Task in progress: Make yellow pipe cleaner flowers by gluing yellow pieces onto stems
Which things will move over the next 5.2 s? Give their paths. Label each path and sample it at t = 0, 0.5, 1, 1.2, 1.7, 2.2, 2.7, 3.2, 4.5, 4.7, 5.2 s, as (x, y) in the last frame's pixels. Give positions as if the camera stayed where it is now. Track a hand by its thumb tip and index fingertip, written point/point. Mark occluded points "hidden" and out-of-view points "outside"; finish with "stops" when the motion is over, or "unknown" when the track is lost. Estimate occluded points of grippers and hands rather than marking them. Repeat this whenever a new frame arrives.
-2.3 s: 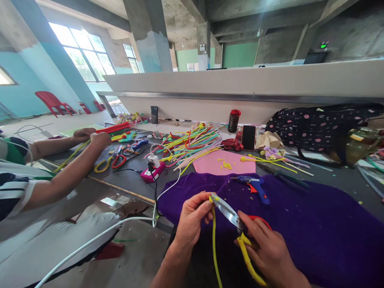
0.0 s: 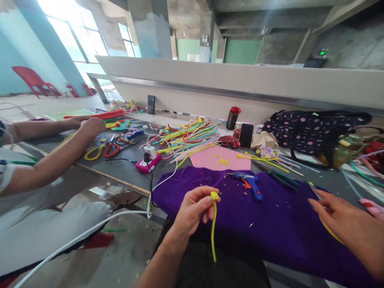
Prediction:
yellow pipe cleaner stem with bud: (213, 226) (199, 233) (196, 234) (198, 230) (201, 234) (202, 230) (200, 230) (201, 231) (204, 236) stops
left hand: (214, 198)/(217, 193) (218, 204)/(220, 187) (221, 200)/(219, 199) (220, 199)/(219, 199) (219, 198)/(218, 202) (221, 202)/(221, 202) (223, 202)/(221, 204) (225, 204)/(223, 206) (218, 200)/(219, 204) (219, 201)/(220, 205) (220, 204)/(220, 208)

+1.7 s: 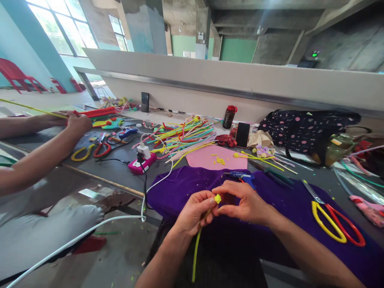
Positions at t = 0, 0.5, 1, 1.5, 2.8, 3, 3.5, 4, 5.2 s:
yellow pipe cleaner stem with bud: (198, 238) (199, 234) (197, 233) (197, 234) (201, 240) (201, 241) (202, 239) (203, 230) (237, 184)
left hand: (216, 199)/(215, 204) (219, 203)/(218, 203) (220, 203)/(218, 206) (222, 205)/(220, 207) (215, 202)/(216, 206) (216, 203)/(217, 207) (217, 205)/(217, 210) (214, 197)/(216, 203) (233, 158)/(237, 159)
right hand: (220, 211)/(213, 196) (223, 206)/(218, 201) (225, 205)/(221, 203) (226, 205)/(222, 204) (222, 200)/(218, 195) (223, 198)/(221, 197) (224, 197)/(223, 201) (227, 188)/(229, 200) (238, 164)/(233, 168)

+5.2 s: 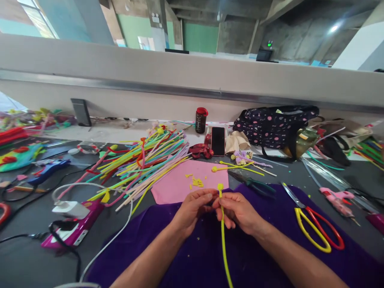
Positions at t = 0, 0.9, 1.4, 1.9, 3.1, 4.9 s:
yellow pipe cleaner stem with bud: (223, 238) (221, 245) (194, 238) (196, 239) (185, 246) (196, 244)
left hand: (212, 195)/(217, 193) (217, 206)/(219, 208) (219, 206)/(219, 215) (221, 208)/(220, 216) (219, 214)/(216, 218) (212, 200)/(211, 208)
right hand: (219, 201)/(214, 208) (220, 210)/(220, 214) (221, 211)/(216, 199) (221, 208)/(220, 206) (226, 205)/(224, 208) unknown

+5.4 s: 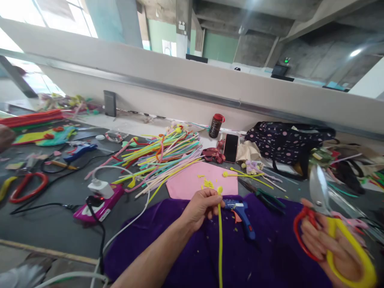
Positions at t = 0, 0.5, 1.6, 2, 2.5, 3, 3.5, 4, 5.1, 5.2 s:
scissors with yellow and red handles: (327, 226) (243, 201) (240, 214) (242, 215) (241, 213) (241, 214) (241, 211) (247, 208) (239, 211) (239, 210)
yellow pipe cleaner stem with bud: (220, 237) (225, 229) (233, 231) (234, 232) (233, 231) (233, 231) (232, 231) (224, 226) stops
left hand: (223, 198)/(220, 201) (222, 198)/(217, 198) (226, 208)/(222, 205) (226, 207)/(223, 205) (226, 207)/(223, 206) (225, 207)/(223, 206) (226, 205)/(223, 205) (221, 196)/(222, 200) stops
right hand: (310, 229)/(303, 203) (240, 215)/(238, 184) (232, 235)/(229, 198) (231, 236)/(229, 198) (232, 234)/(229, 198) (232, 232)/(230, 198) (233, 227)/(231, 198) (238, 221)/(233, 196) (229, 225)/(231, 197) (229, 225)/(231, 197)

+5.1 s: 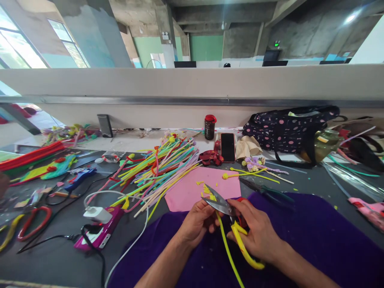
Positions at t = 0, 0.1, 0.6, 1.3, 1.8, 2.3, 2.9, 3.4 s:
yellow pipe cleaner stem with bud: (225, 242) (225, 242) (224, 240) (225, 242) (225, 242) (211, 242) (210, 244) (229, 246)
right hand: (230, 235)/(230, 204) (230, 235)/(229, 204) (231, 240)/(227, 209) (231, 241)/(227, 209) (233, 238)/(229, 208) (240, 234)/(233, 206) (240, 234)/(234, 205) (236, 233)/(234, 204)

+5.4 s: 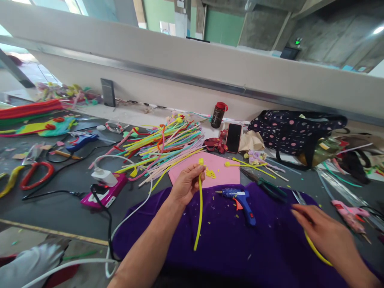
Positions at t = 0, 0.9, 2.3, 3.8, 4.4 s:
left hand: (204, 168)/(205, 171) (204, 167)/(205, 171) (211, 174)/(209, 178) stops

